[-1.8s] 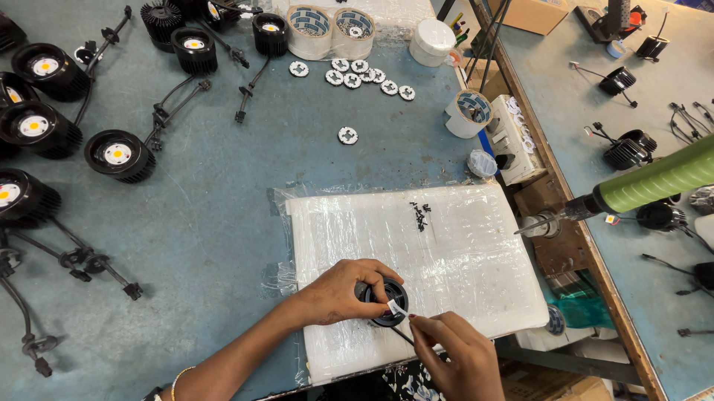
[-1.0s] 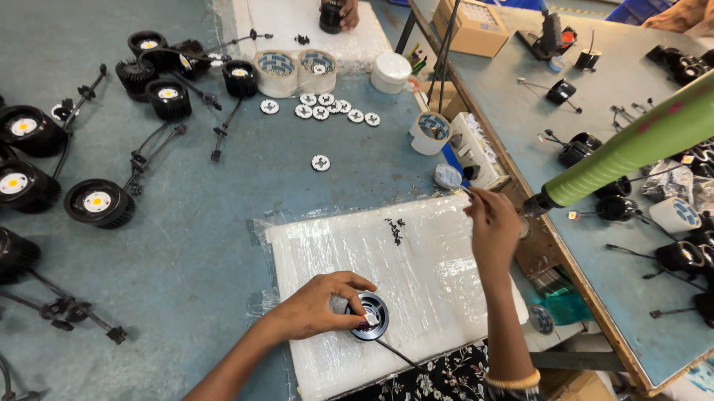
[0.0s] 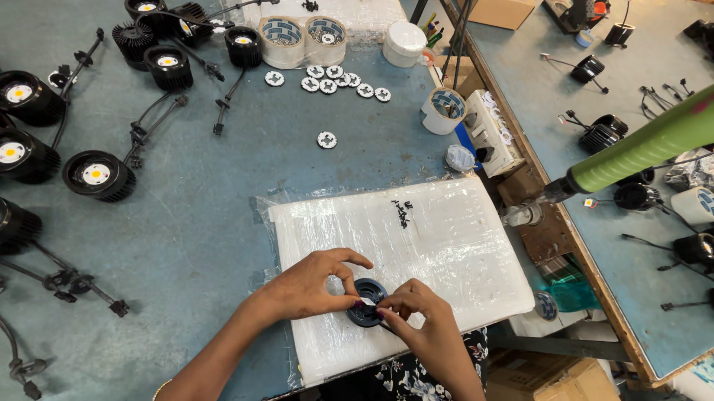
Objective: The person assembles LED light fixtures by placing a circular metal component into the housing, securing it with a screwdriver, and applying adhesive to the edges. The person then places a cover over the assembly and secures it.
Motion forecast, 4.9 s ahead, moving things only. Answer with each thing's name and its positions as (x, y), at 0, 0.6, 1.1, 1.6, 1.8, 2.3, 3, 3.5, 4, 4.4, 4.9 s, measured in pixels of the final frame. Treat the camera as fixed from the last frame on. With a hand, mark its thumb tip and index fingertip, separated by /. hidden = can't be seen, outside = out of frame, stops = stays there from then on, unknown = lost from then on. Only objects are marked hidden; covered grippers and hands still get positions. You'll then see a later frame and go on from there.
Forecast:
black round LED housing with cable: (365, 302) (366, 303) (371, 303) (370, 303) (373, 300) (374, 286) (374, 289) (369, 283) (372, 327) (367, 331) (371, 333)
left hand: (355, 306)/(344, 304) (357, 308)/(343, 305) (368, 304)/(356, 299) (366, 337)/(361, 305) (370, 340)/(371, 303) (371, 307)/(371, 278) (367, 311)/(368, 280) (373, 296)/(367, 276) (361, 362)/(369, 325) (349, 364)/(361, 333) (359, 369)/(365, 335)
right hand: (380, 315)/(378, 307) (379, 313)/(386, 313) (381, 309)/(390, 308) (388, 306)/(390, 301) (418, 309)/(418, 304) (375, 316)/(364, 312) (382, 321)/(366, 313) (368, 315)/(366, 303) (414, 350)/(410, 341) (396, 362)/(384, 344) (398, 374)/(381, 339)

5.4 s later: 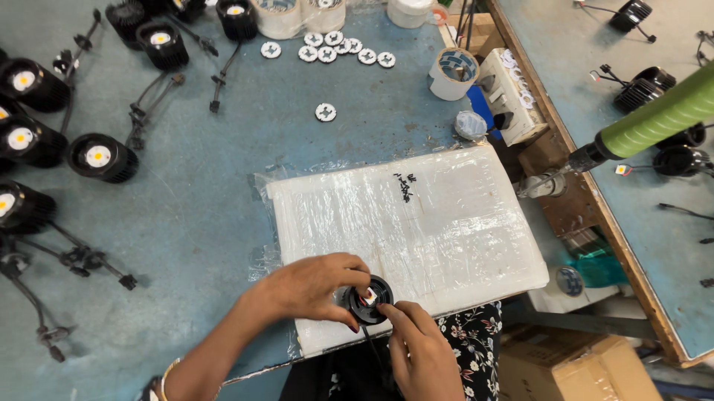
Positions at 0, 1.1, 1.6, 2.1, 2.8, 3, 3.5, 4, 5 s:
black round LED housing with cable: (368, 300) (359, 295) (356, 294) (355, 295) (352, 294) (352, 295) (356, 297) (358, 298) (366, 284)
left hand: (355, 331)/(362, 297) (351, 326)/(348, 304) (348, 326)/(347, 302) (342, 322)/(347, 299) (341, 323)/(341, 296) (343, 324)/(340, 293) (347, 326)/(347, 294) (349, 331)/(352, 292) (351, 295)/(368, 269)
right hand: (396, 331)/(385, 305) (382, 328)/(372, 298) (378, 326)/(369, 295) (377, 326)/(367, 297) (375, 321)/(366, 294) (373, 322)/(365, 294) (378, 324)/(370, 298) (378, 324)/(371, 300) (326, 117)/(333, 112)

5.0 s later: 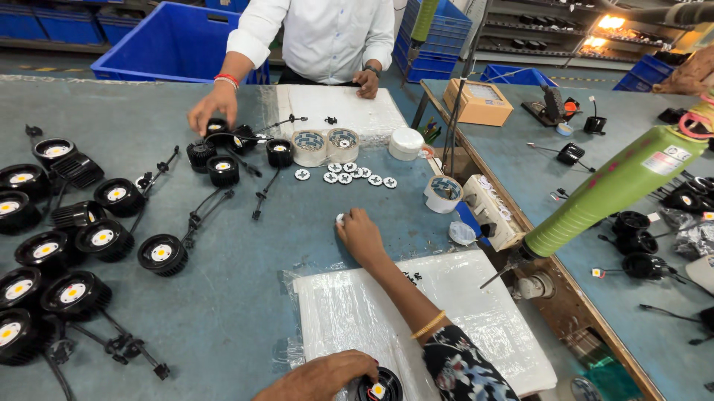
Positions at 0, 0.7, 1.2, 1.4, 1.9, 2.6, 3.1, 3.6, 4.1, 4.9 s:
black round LED housing with cable: (376, 389) outside outside outside outside outside outside outside outside outside
white round LED holder disc: (340, 219) (406, 353) (410, 357) (412, 362) outside outside outside outside outside outside
left hand: outside/(378, 372) outside/(383, 364) outside/(384, 363) outside/(387, 364) outside/(393, 364) outside/(398, 365) outside/(396, 389) outside outside outside
right hand: (337, 224)/(343, 220) (426, 351)/(419, 333) (410, 377)/(411, 342) (412, 381)/(418, 349) outside/(397, 392) outside outside outside outside/(396, 399) outside

